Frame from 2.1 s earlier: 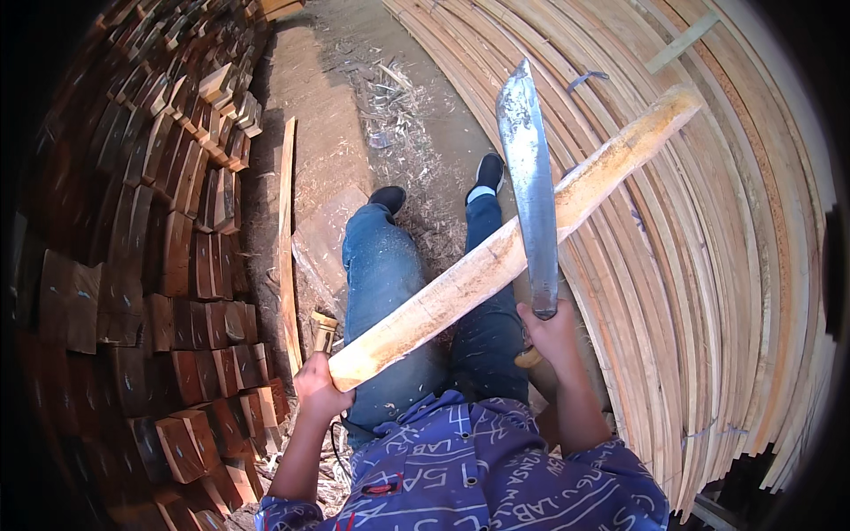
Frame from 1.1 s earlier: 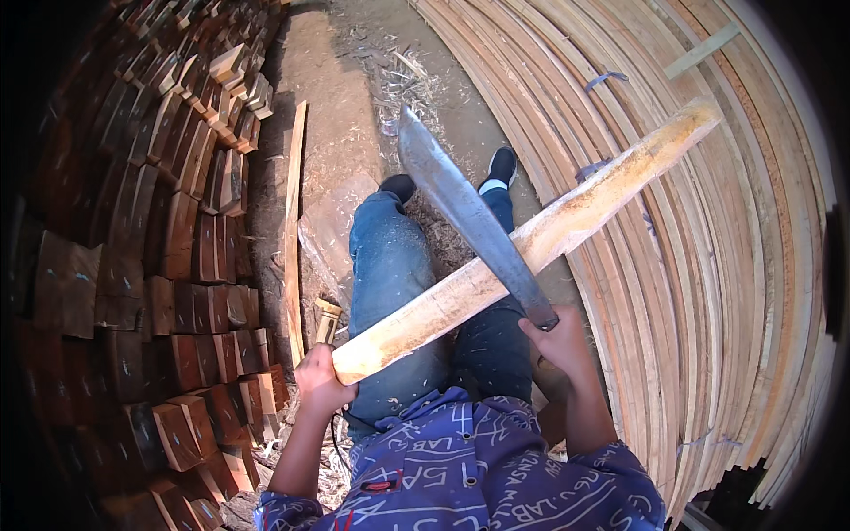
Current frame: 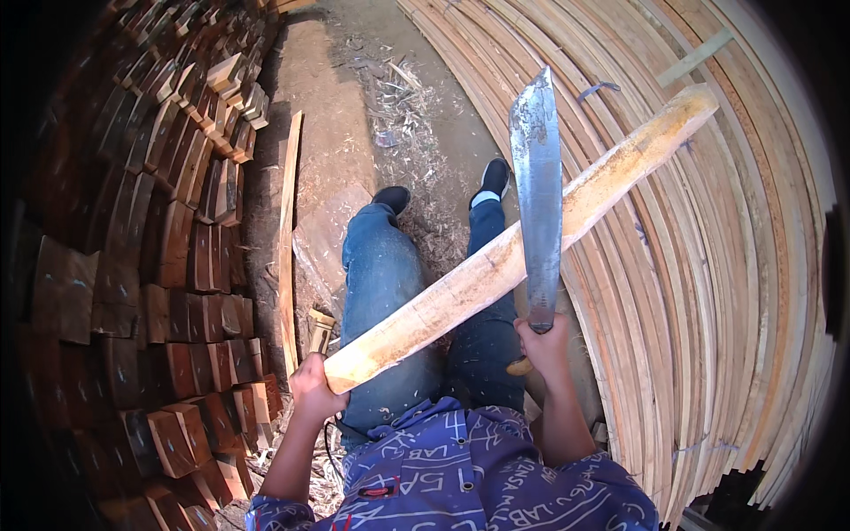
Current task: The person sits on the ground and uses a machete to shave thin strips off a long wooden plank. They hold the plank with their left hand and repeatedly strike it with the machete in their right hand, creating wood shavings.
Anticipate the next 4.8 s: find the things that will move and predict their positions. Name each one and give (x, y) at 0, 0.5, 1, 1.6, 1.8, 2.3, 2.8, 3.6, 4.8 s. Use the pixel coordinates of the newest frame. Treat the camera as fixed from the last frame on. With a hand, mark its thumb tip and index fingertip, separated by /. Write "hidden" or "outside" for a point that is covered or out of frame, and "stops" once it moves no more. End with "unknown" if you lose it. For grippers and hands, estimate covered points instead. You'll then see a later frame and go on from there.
steel machete with wooden handle: (541, 219) (579, 220) (538, 224) (583, 230) (520, 224) (589, 219) (546, 206) (558, 208) (515, 233)

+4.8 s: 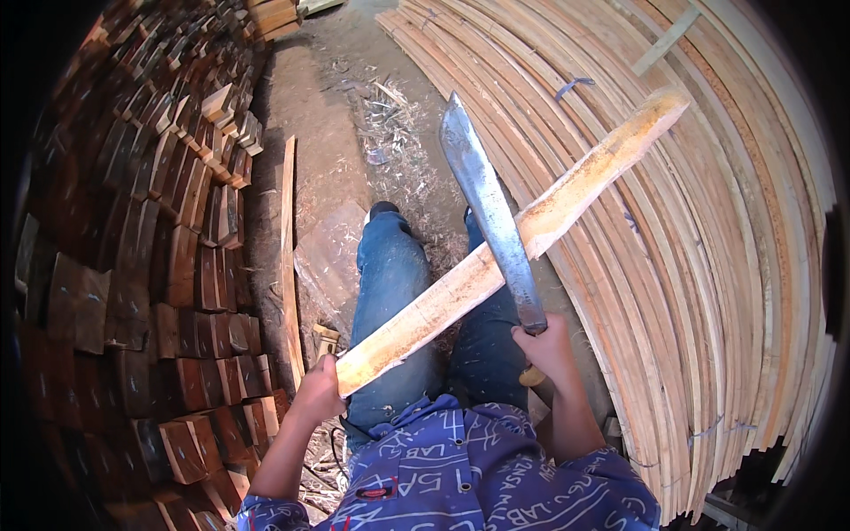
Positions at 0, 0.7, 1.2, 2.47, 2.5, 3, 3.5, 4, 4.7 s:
steel machete with wooden handle: (499, 232) (530, 223) (524, 237) (454, 284) (450, 284) (489, 229) (494, 241) (384, 256) (377, 287)
long pale wooden plank: (514, 247) (519, 249) (517, 253) (506, 253) (507, 253) (498, 246) (475, 237) (478, 228) (452, 234)
left hand: (341, 396)/(334, 370) (346, 391)/(338, 367) (346, 391)/(337, 368) (347, 398)/(338, 372) (347, 398)/(338, 372) (340, 400)/(336, 370) (350, 413)/(355, 372) (365, 414)/(367, 363) (340, 402)/(346, 382)
right hand: (515, 328)/(524, 336) (518, 329)/(527, 340) (516, 333)/(525, 344) (492, 357)/(500, 357) (491, 357)/(499, 356) (487, 329)/(496, 338) (477, 336)/(486, 346) (470, 306)/(479, 299) (454, 311)/(461, 304)

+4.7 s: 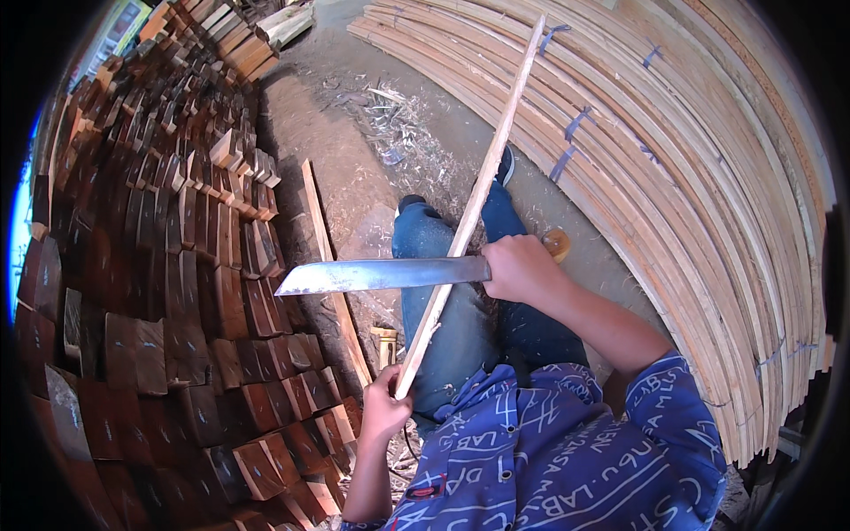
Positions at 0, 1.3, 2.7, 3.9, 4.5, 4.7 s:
steel machete with wooden handle: (414, 272) (403, 282) (422, 270) (500, 159) (439, 289) (512, 152)
long pale wooden plank: (475, 206) (462, 212) (473, 186) (498, 180) (481, 180) (499, 183)
left hand: (403, 393)/(406, 372) (408, 407)/(417, 381) (409, 398)/(414, 370) (417, 395)/(419, 354) (411, 398)/(410, 361) (422, 390)/(425, 352)
right hand: (492, 278)/(498, 269) (489, 274)/(492, 264) (506, 279)/(512, 268) (570, 215)/(575, 211) (521, 276)/(525, 261) (589, 201)/(594, 197)

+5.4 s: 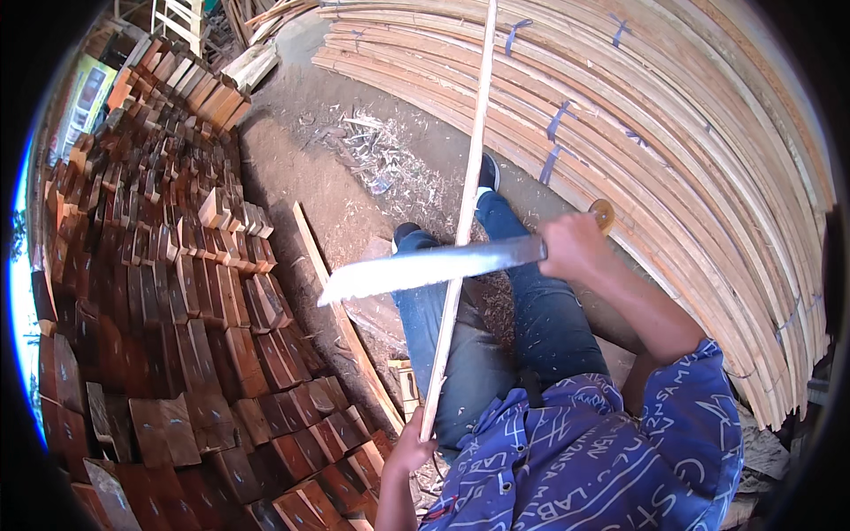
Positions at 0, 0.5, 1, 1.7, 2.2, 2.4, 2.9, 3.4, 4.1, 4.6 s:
steel machete with wooden handle: (458, 262) (439, 326) (472, 196) (435, 270) (493, 213) (456, 297) (485, 211) (507, 211) (497, 200) (459, 312)
long pale wooden plank: (467, 208) (475, 198) (474, 204) (458, 202) (490, 209) (478, 201) (485, 197) (481, 197) (492, 205) (494, 204)
left hand: (435, 443)/(430, 412) (440, 435)/(436, 398) (440, 433)/(434, 397) (446, 432)/(428, 412) (452, 422)/(430, 410) stops
right hand: (547, 255)/(553, 245) (523, 318)/(527, 305) (561, 232)/(565, 229) (514, 306)/(521, 302) (566, 257)/(572, 250) (537, 314)/(543, 307) (556, 264)/(564, 255) (585, 237)/(590, 232) (573, 240)/(582, 236) (541, 306)/(546, 297)

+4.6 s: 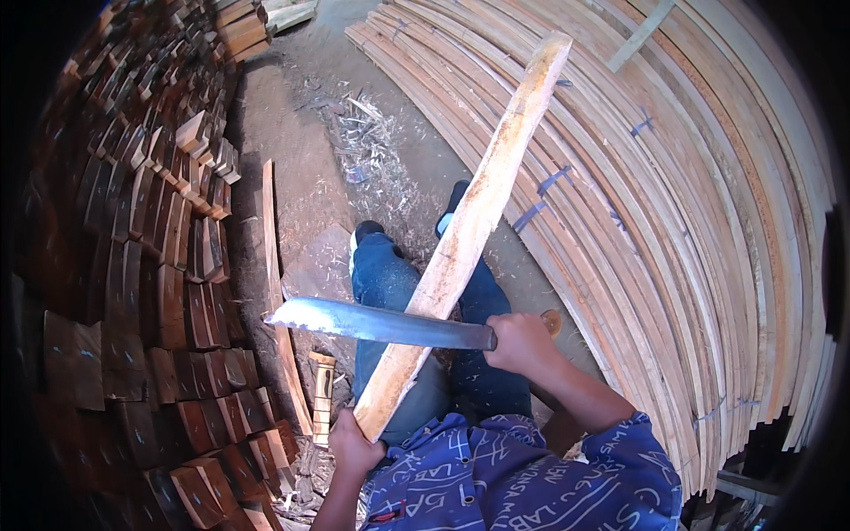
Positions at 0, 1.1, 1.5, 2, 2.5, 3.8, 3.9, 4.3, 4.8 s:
steel machete with wooden handle: (409, 329) (488, 273) (485, 271) (522, 215) (500, 215) (513, 222) (505, 227) (506, 228) (538, 207)
long pale wooden plank: (467, 235) (463, 248) (475, 272) (479, 259) (483, 260) (489, 265) (485, 267) (487, 271) (492, 271)
right hand: (491, 344)/(497, 337) (511, 371)/(526, 374) (486, 352)/(493, 362) (515, 300)/(529, 308) (511, 304)/(525, 312) (523, 315)/(530, 309) (521, 314)/(526, 307) (540, 313)/(541, 306) (546, 300)/(550, 293)

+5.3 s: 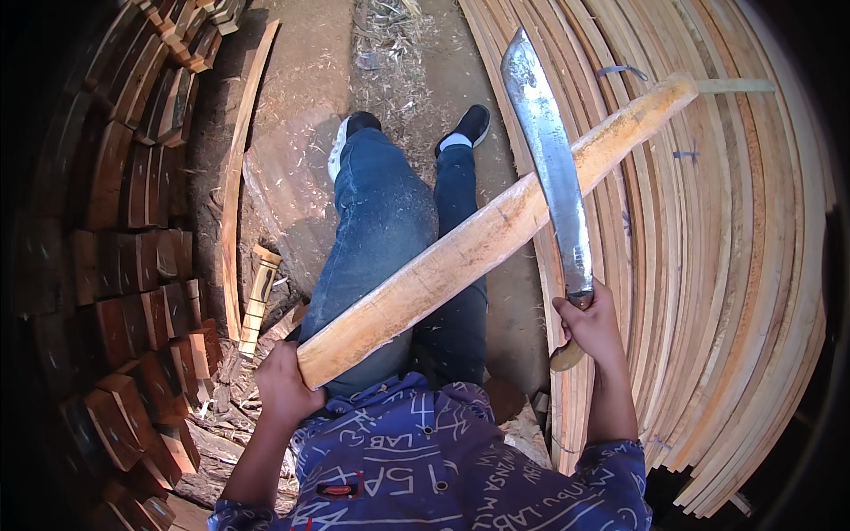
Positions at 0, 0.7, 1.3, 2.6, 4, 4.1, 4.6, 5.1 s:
steel machete with wooden handle: (562, 192) (564, 196) (541, 203) (551, 211) (537, 216) (539, 213) (589, 200) (548, 207)
right hand: (555, 301)/(561, 293) (555, 304)/(560, 299) (549, 309)/(553, 305) (538, 316)/(543, 314) (531, 318)/(537, 318) (535, 315)/(541, 315) (537, 303)/(546, 304) (535, 315)/(543, 310)

